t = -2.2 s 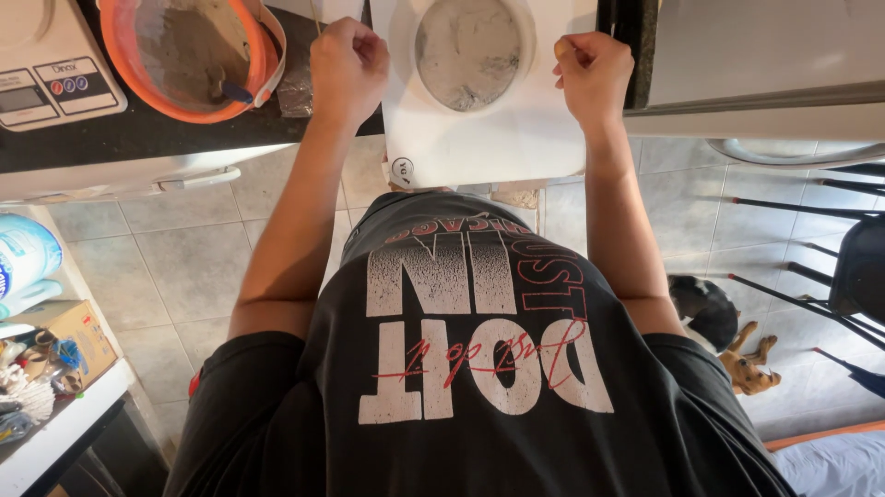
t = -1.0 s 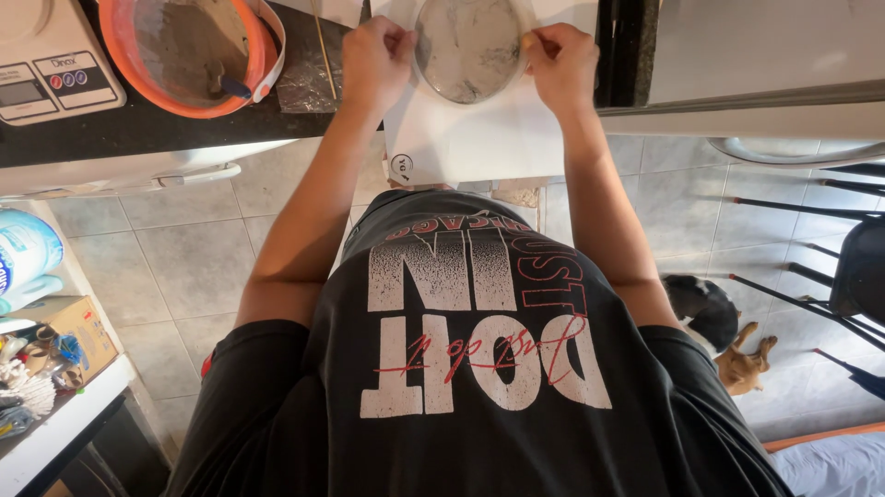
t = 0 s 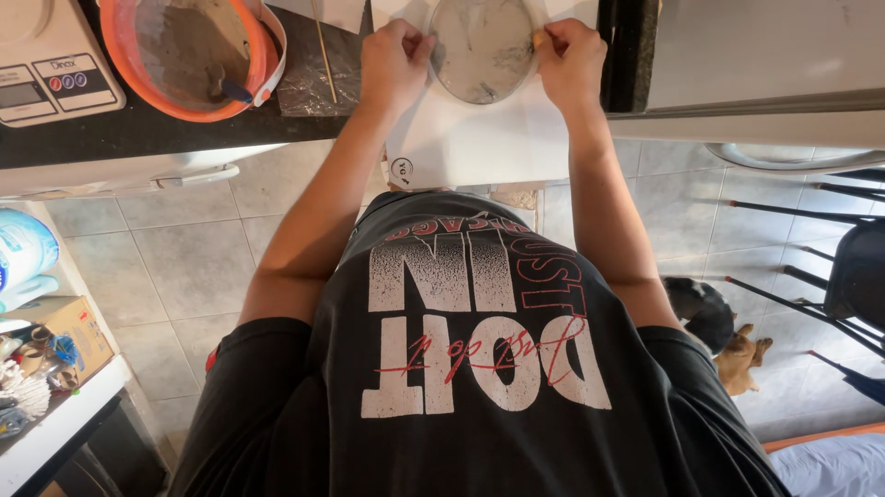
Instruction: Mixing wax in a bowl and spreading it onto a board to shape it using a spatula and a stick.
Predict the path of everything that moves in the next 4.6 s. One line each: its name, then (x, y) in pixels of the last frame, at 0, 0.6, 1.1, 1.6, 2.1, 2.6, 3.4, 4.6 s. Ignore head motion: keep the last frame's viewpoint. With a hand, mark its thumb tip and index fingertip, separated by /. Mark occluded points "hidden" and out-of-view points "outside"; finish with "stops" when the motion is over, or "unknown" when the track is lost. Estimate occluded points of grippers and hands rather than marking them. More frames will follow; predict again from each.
left hand: (427, 38)/(422, 47) (395, 27)/(386, 40) (407, 41)/(403, 48) (383, 25)/(380, 39) (406, 44)/(404, 50) (402, 40)/(402, 53) (394, 170)/(391, 188) (372, 168)/(378, 168)
right hand: (541, 32)/(542, 35) (554, 25)/(548, 29) (527, 34)/(526, 34) (552, 27)/(551, 26) (529, 35)/(526, 38) (557, 29)/(546, 39) (578, 160)/(567, 173) (590, 173)/(573, 179)

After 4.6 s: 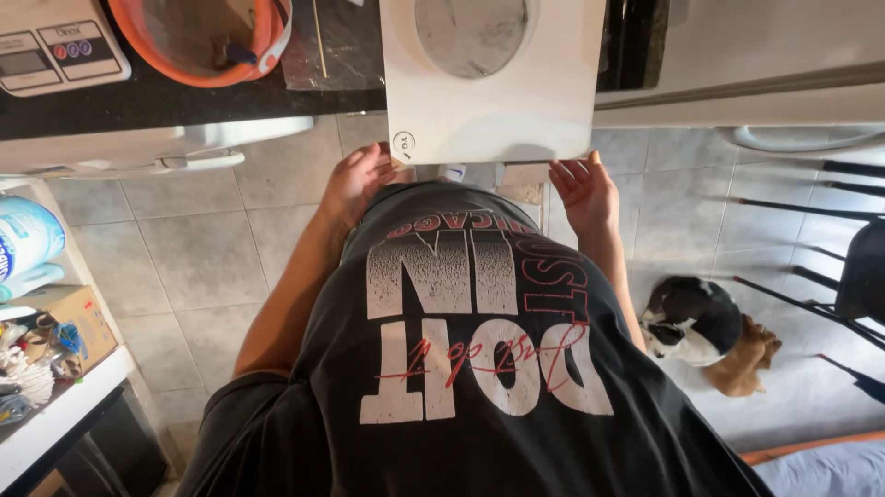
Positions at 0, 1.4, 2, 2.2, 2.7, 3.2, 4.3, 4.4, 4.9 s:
orange plastic bucket: (195, 14) (195, 14) (207, 17) (227, 42) (250, 59) (237, 58) (215, 58) (213, 62) (197, 56)
blue-handled metal spoon: (238, 54) (238, 54) (223, 47) (235, 26) (279, 74) (310, 83) (526, 53) (539, 57) (520, 58)
left hand: (376, 147)/(382, 149) (249, 129)/(258, 129) (184, 76)/(193, 87) (207, 106)/(205, 109) (233, 125)/(228, 125) (245, 125)/(238, 126) (224, 123)/(222, 129) (221, 122)/(219, 129) (208, 117)/(209, 126)
right hand: (597, 154)/(580, 161) (561, 130)/(557, 117) (191, 54)/(199, 40) (217, 33)/(199, 9) (269, 86)/(255, 72) (360, 89)/(338, 82) (537, 94)/(538, 76) (549, 95)/(547, 76) (528, 98)/(525, 80)

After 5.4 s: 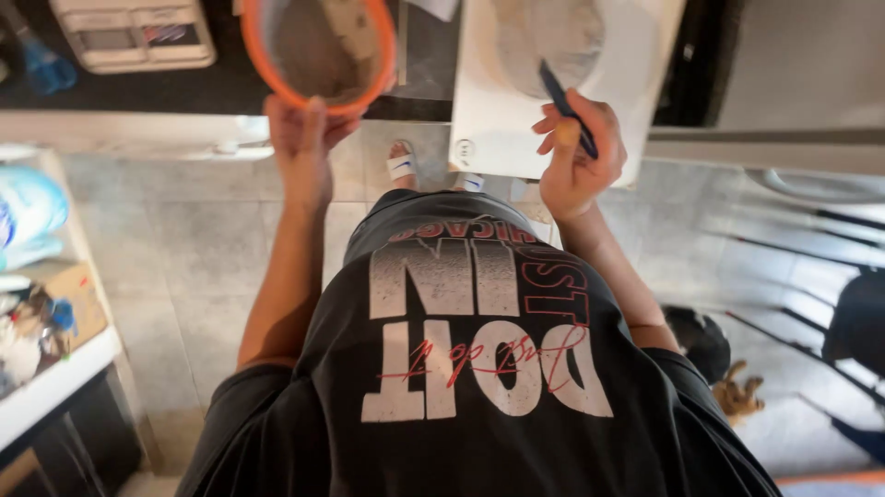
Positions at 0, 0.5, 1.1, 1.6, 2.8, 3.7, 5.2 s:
round translucent mold with grey mix: (549, 41) (549, 41) (549, 41) (549, 41) (642, 55) (690, 66) (549, 62)
white square board: (561, 72) (561, 72) (569, 66) (566, 69) (638, 84) (677, 97) (555, 89)
orange plastic bucket: (319, 41) (300, 17) (311, 19) stops
blue-handled metal spoon: (548, 75) (325, 66) stops
left hand: (314, 101)/(306, 105) (280, 83)/(284, 87) (465, 149)/(466, 168) (467, 158)/(465, 189) (541, 120)/(525, 149) (581, 105)/(571, 119) (480, 132)/(478, 155)
right hand: (571, 119)/(566, 96) (465, 146)/(455, 125) (649, 169)/(625, 185) (640, 169)/(614, 193) (697, 174)/(677, 192) (704, 189)/(685, 213) (634, 141)/(623, 169)

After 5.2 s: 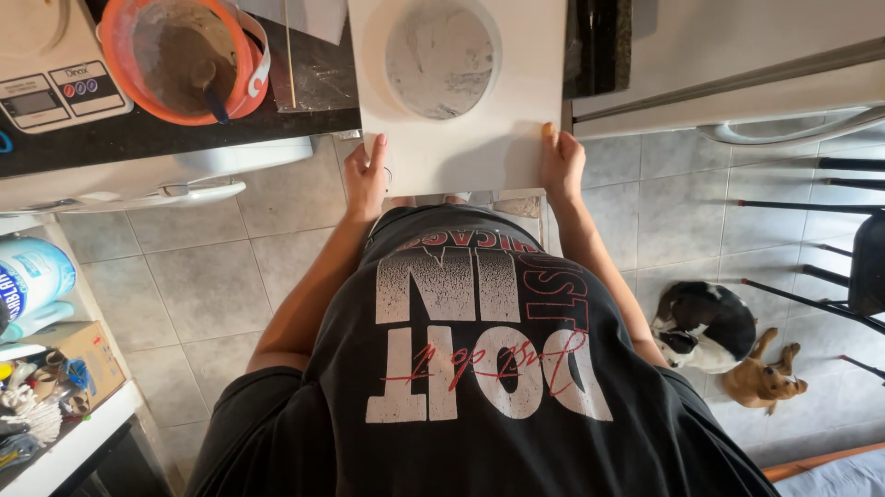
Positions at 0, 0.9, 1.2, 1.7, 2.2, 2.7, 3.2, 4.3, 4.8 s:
white square board: (460, 83) (460, 84) (460, 87) (462, 86) (454, 79) (451, 85) (447, 87) (440, 89) (442, 92)
left hand: (387, 135)/(392, 158) (368, 133)/(382, 147) (336, 146)/(369, 155) (361, 135)/(389, 138) (369, 135)/(385, 141) (374, 137)/(390, 146) (371, 133)/(392, 144) (314, 130)/(363, 143) (319, 135)/(362, 145)
right hand: (556, 122)/(552, 151) (560, 120)/(546, 140) (607, 142)/(544, 145) (623, 151)/(552, 149) (534, 200)/(481, 181) (520, 201)/(466, 177) (518, 193)/(469, 172) (512, 197)/(465, 173) (517, 201)/(467, 176)

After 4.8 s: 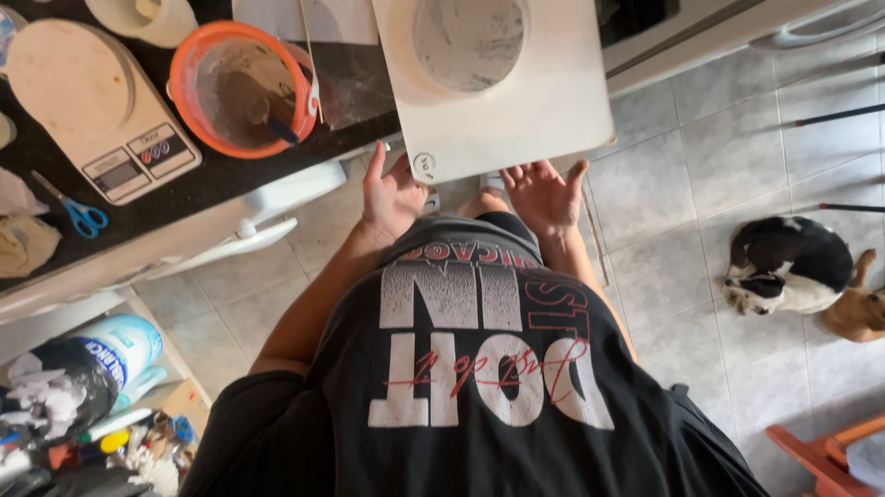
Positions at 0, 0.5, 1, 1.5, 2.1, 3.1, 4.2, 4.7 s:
thin wooden stick: (312, 58) (312, 58) (312, 58) (312, 58) (312, 58) hidden hidden outside
left hand: (376, 138)/(417, 138) (373, 141)/(408, 139) (377, 137)/(411, 135) (378, 140)/(411, 140) (378, 140)/(412, 139) (418, 135)/(407, 143) unknown
right hand: (588, 153)/(529, 141) (588, 163)/(529, 146) (587, 157)/(527, 144) (589, 158)/(525, 147) (579, 150)/(516, 147) (468, 164)/(451, 131) (517, 99)/(516, 71) outside/(562, 12)

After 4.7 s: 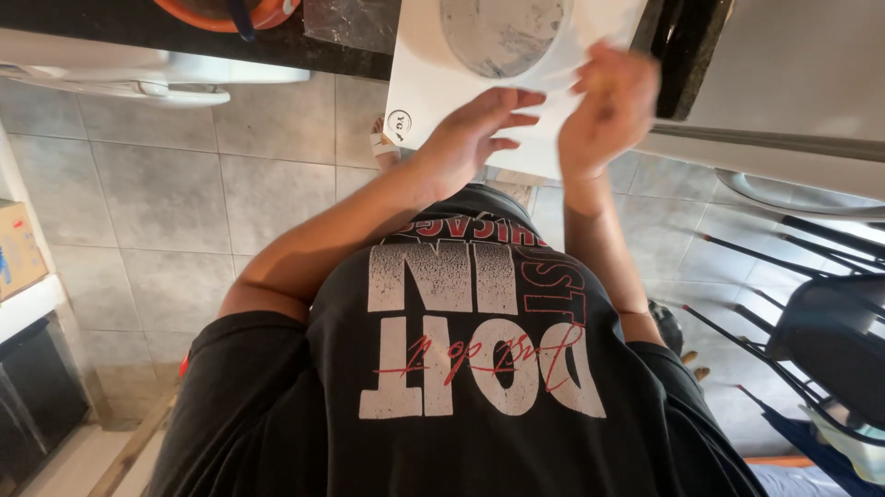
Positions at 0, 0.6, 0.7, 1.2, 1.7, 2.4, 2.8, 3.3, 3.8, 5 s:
thin wooden stick: (586, 34) (564, 83) (561, 80) (554, 79) (538, 96) (539, 99) (546, 104) (540, 99) (598, 72) (605, 72)
left hand: (511, 111)/(534, 105) (406, 176)/(410, 175) stops
right hand: (609, 72)/(586, 77) (529, 70)/(515, 63) (523, 68)/(512, 61) (519, 67)/(509, 62) (503, 84)/(493, 76) (502, 86)/(493, 78) (516, 92)/(505, 87) (504, 85)/(494, 78) (559, 48)/(549, 37) (582, 59)/(577, 43)

